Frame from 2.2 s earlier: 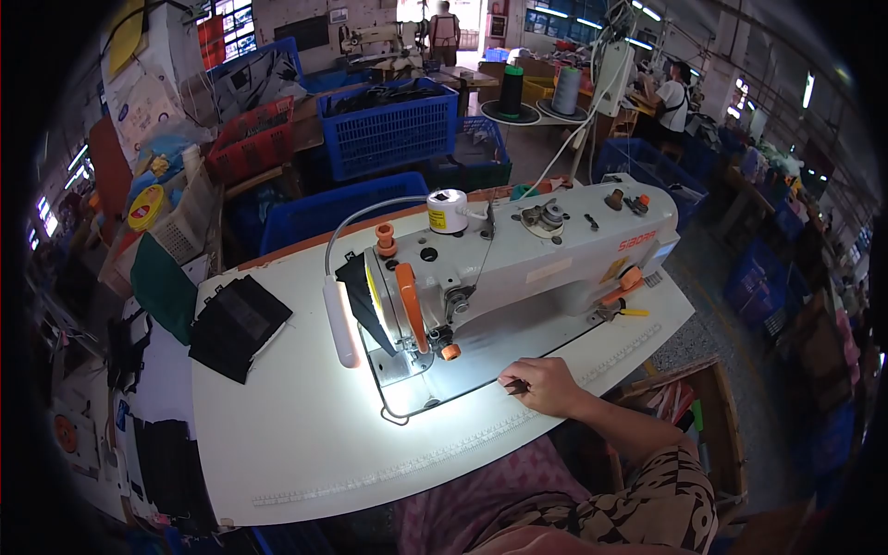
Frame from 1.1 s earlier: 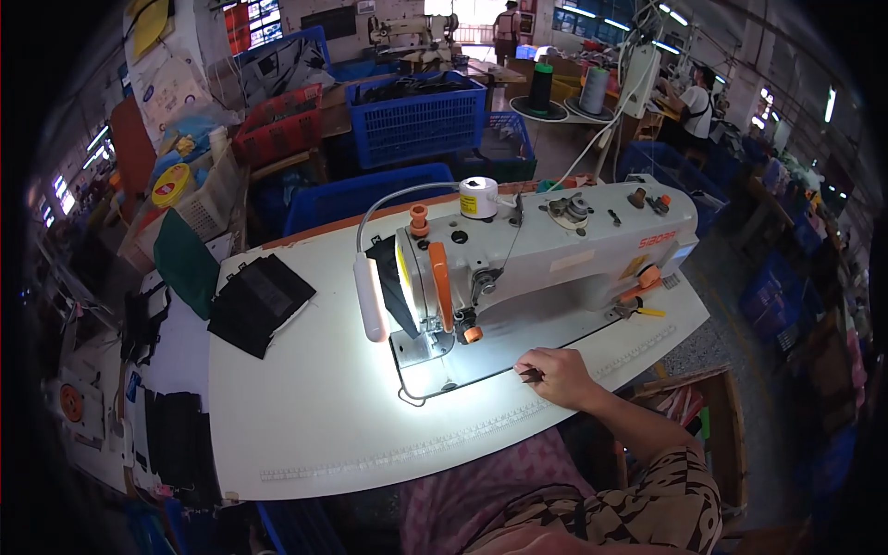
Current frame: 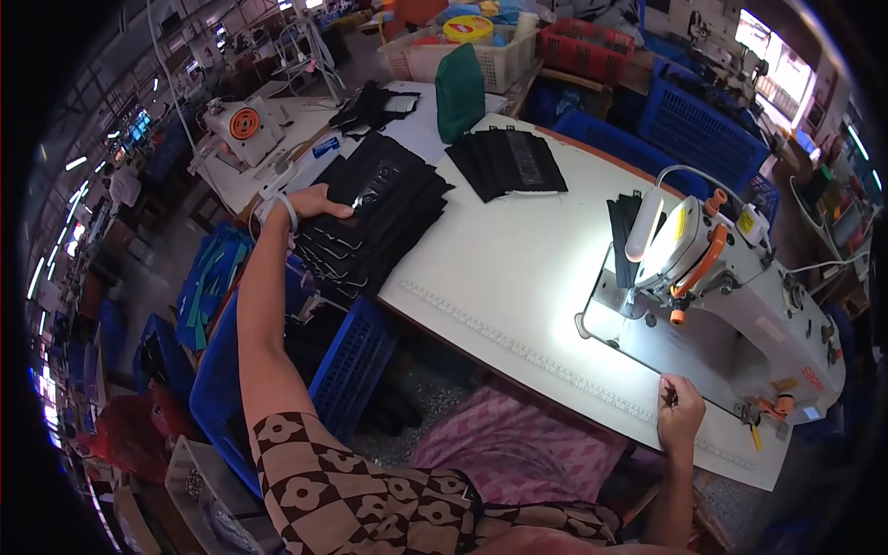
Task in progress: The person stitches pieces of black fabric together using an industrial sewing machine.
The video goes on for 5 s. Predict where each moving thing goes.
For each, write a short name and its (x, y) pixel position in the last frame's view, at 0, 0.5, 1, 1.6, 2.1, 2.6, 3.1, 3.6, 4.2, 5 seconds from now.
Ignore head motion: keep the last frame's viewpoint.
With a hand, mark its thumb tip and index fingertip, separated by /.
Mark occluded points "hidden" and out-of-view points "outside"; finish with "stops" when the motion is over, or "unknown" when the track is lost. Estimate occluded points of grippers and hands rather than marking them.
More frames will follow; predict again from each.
metal thread snips: (670, 397) (669, 396) (669, 395) (607, 345) (614, 417) hidden hidden hidden (633, 423) (633, 365)
black fabric panel with logo: (375, 187) (368, 182) (358, 188) (553, 321) (558, 394) (572, 438) (554, 452) (552, 454) (587, 412) (584, 367)
stack of black fabric panels: (369, 211) (369, 209) (353, 200) stops
left hand: (346, 212)/(339, 203) (370, 211)/(361, 174) (361, 220)/(363, 193) (522, 378)/(548, 349) (556, 395)/(563, 342) (556, 438)/(571, 425) (545, 437)/(553, 430) (548, 448)/(550, 443) (590, 409)/(585, 389) (600, 360)/(626, 334)
right hand: (666, 385)/(667, 380) (666, 384)/(668, 379) (664, 385)/(667, 380) (589, 341)/(596, 319) (600, 408)/(608, 395) (602, 455)/(607, 443) (583, 465)/(589, 452) (580, 467)/(583, 462) (611, 412)/(618, 395) (635, 350)/(633, 335)

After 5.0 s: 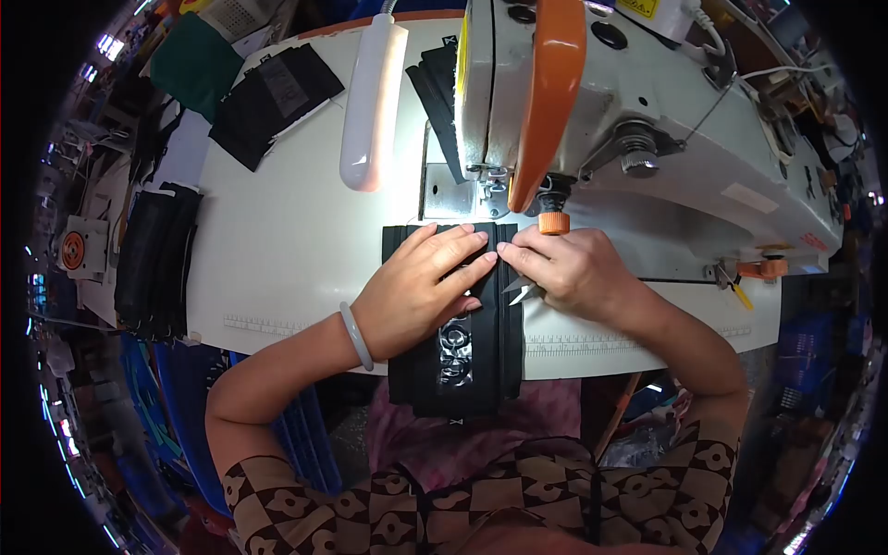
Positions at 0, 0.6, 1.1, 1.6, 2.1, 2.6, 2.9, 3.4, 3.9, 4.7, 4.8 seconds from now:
metal thread snips: (524, 290) (520, 259) (525, 260) hidden hidden hidden hidden hidden (553, 287) (533, 299) (530, 277)
black fabric panel with logo: (438, 100) (438, 100) (438, 100) (438, 100) (461, 52) (398, 68) (436, 40) (273, 86) (294, 74) stops
black fabric panel with logo: (454, 319) (450, 290) (449, 272) (451, 238) (451, 238) (451, 238) (451, 238) (451, 238) (450, 240) (446, 204) (447, 186)
left hand: (469, 305)/(490, 256) (466, 271)/(480, 225) (466, 250)/(472, 214) (450, 162)/(445, 131) (462, 95)/(447, 75) (386, 79)/(369, 77) (410, 49)/(393, 44) (304, 107)/(271, 84) (452, 284)/(469, 249) (458, 293)/(476, 281) (456, 272)/(471, 259)
right hand: (520, 265)/(506, 248) (523, 234)/(506, 219) (527, 235)/(495, 221) (569, 235)/(559, 216) (599, 154)/(591, 133) (598, 176)/(587, 157) (559, 139)/(555, 114) (567, 196)/(573, 179) (549, 274)/(531, 254) (527, 276)/(513, 269) (526, 261)/(511, 248)

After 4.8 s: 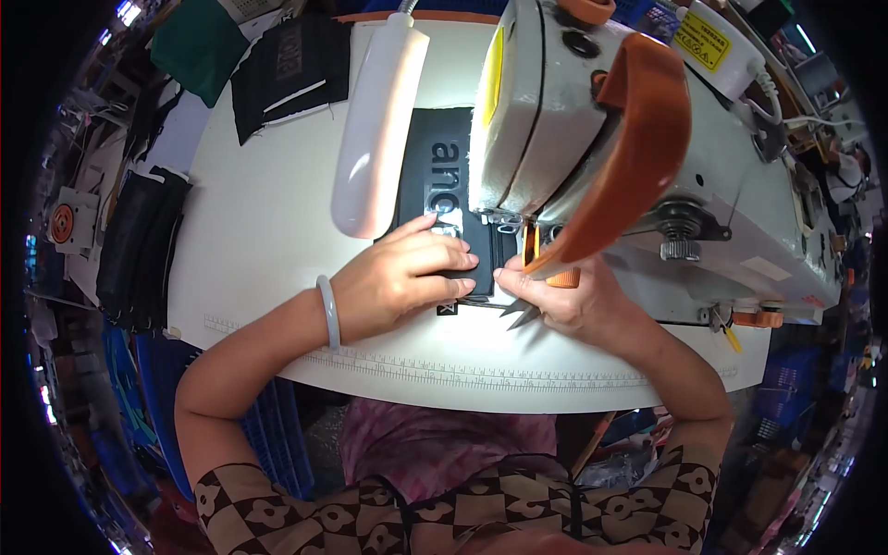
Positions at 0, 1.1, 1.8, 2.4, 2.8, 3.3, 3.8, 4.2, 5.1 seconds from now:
metal thread snips: (524, 312) (526, 273) (525, 278) (515, 302) (523, 319) (523, 311) (523, 281) (526, 277) (518, 283)
black fabric panel with logo: (447, 205) (442, 148) (380, 249) (390, 239) (391, 236) (393, 233) (390, 182) (400, 269) (440, 303)
left hand: (449, 301)/(466, 289) (464, 193)/(471, 178) (464, 219)/(454, 193) (452, 296)/(472, 258) (449, 288)/(474, 272) (449, 284)/(470, 271) (456, 228)/(465, 217) (446, 249)/(457, 232) (453, 261)/(476, 236)
right hand: (522, 295)/(508, 280) (522, 268)/(502, 233) (528, 268)/(507, 242) (523, 280)/(503, 260) (535, 296)/(499, 281) (515, 292)/(498, 277) (540, 265)/(502, 237) (540, 265)/(498, 235) (512, 256)/(516, 246)

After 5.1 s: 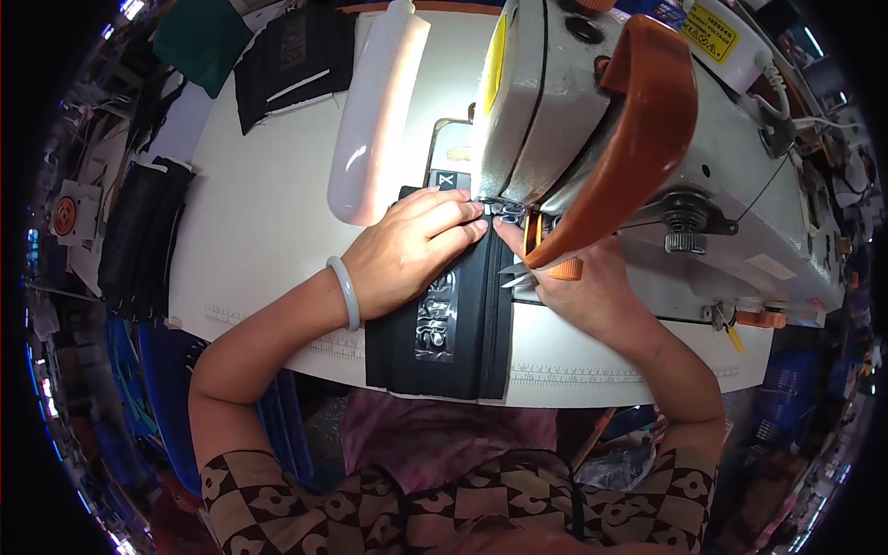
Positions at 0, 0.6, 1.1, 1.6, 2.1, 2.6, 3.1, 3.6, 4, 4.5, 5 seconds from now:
metal thread snips: (520, 275) (523, 289) (527, 314) (529, 269) (526, 286) (530, 291) (607, 328) (667, 358) (703, 377) (687, 370) (680, 370)
black fabric panel with logo: (441, 294) (448, 269) (451, 190) (443, 137) (389, 233) (395, 182) (422, 77) hidden hidden hidden (409, 94)
left hand: (455, 251)/(479, 226) (466, 342)/(479, 275) (462, 262)/(471, 206) (465, 187)/(480, 140) (460, 264)/(470, 230) (467, 194)/(478, 171) (469, 153)/(477, 120) (435, 157)/(442, 143) (272, 148)/(263, 104) (177, 197)/(157, 174) (162, 222)/(149, 198)
right hand: (515, 248)/(519, 237) (541, 270)/(509, 248) (517, 286)/(518, 271) (554, 273)/(511, 225) (553, 276)/(494, 243) (542, 278)/(506, 251) (869, 261)/(872, 264) (818, 320)/(802, 314) (704, 352)/(688, 356) (681, 351)/(674, 355) (675, 353)/(672, 353)

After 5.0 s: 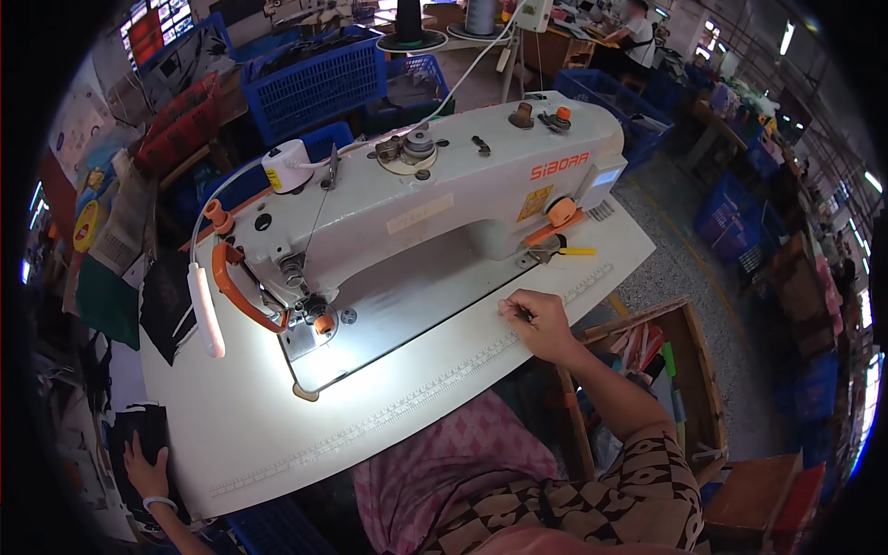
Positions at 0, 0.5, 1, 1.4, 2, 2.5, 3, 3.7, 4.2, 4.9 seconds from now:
metal thread snips: (523, 314) (520, 314) (473, 377) (369, 411) hidden hidden hidden hidden hidden hidden
black fabric panel with logo: (142, 458) (143, 457) (128, 470) (322, 449) (404, 478) (413, 485) (404, 487) (409, 485) (410, 489) (404, 476)
left hand: (151, 447)/(133, 433) (128, 457)/(122, 449) (139, 503)/(119, 487) (363, 473)/(350, 452) (381, 488)/(366, 474) (396, 492)/(393, 486) (393, 491)/(387, 484) (403, 499)/(397, 491) (404, 499)/(397, 492) (392, 474)/(386, 460)
right hand: (503, 308)/(506, 310) (503, 315)/(509, 310) (440, 373)/(432, 362) (342, 427)/(342, 409) (425, 466)/(406, 450) (438, 472)/(428, 472) (427, 475)/(425, 469) (429, 474)/(429, 469) (428, 483)/(434, 473) (434, 477)/(438, 468)

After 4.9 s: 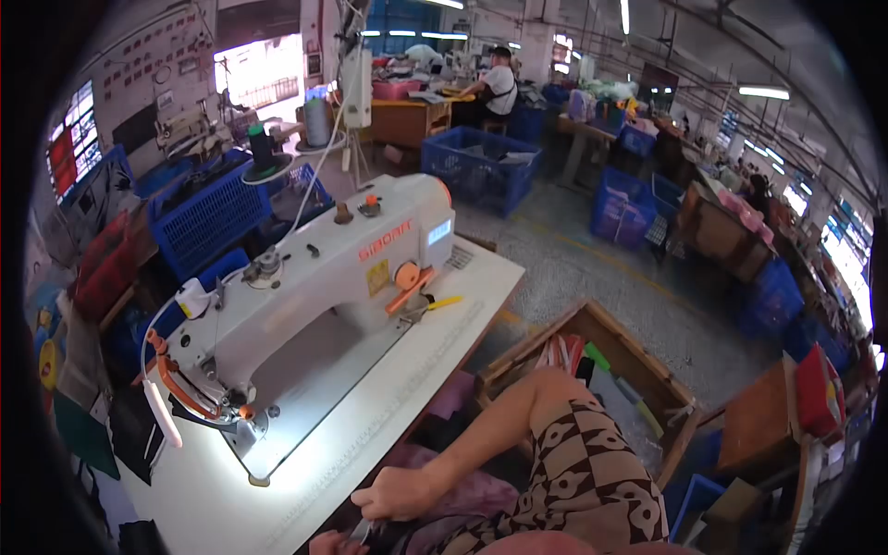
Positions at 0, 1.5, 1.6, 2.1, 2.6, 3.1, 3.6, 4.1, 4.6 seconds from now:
metal thread snips: hidden (296, 464) (298, 465) (294, 444) (294, 437) (295, 442) (288, 431) hidden hidden
black fabric panel with logo: (184, 405) (184, 405) (184, 405) (184, 405) (184, 405) (184, 405) (184, 405) (183, 384) (179, 368)
black fabric panel with logo: (366, 533) (316, 499) (315, 500) (310, 494) (305, 486) (303, 485) (282, 464) (283, 450) (283, 450)
left hand: (362, 538)/(351, 526) (254, 473)/(240, 461) (257, 472)/(238, 453) (282, 471)/(262, 442) (275, 461)/(254, 435) (273, 461)/(255, 439) (257, 445)/(245, 431) (199, 387)/(175, 391) (180, 377)/(168, 373)
right hand: (384, 523)/(383, 513) (292, 468)/(273, 457) (293, 468)/(276, 458) (291, 427)/(268, 433) (301, 418)/(267, 430) (298, 425)/(267, 434) (296, 417)/(264, 427) (296, 366)/(285, 357) (295, 353)/(288, 346)

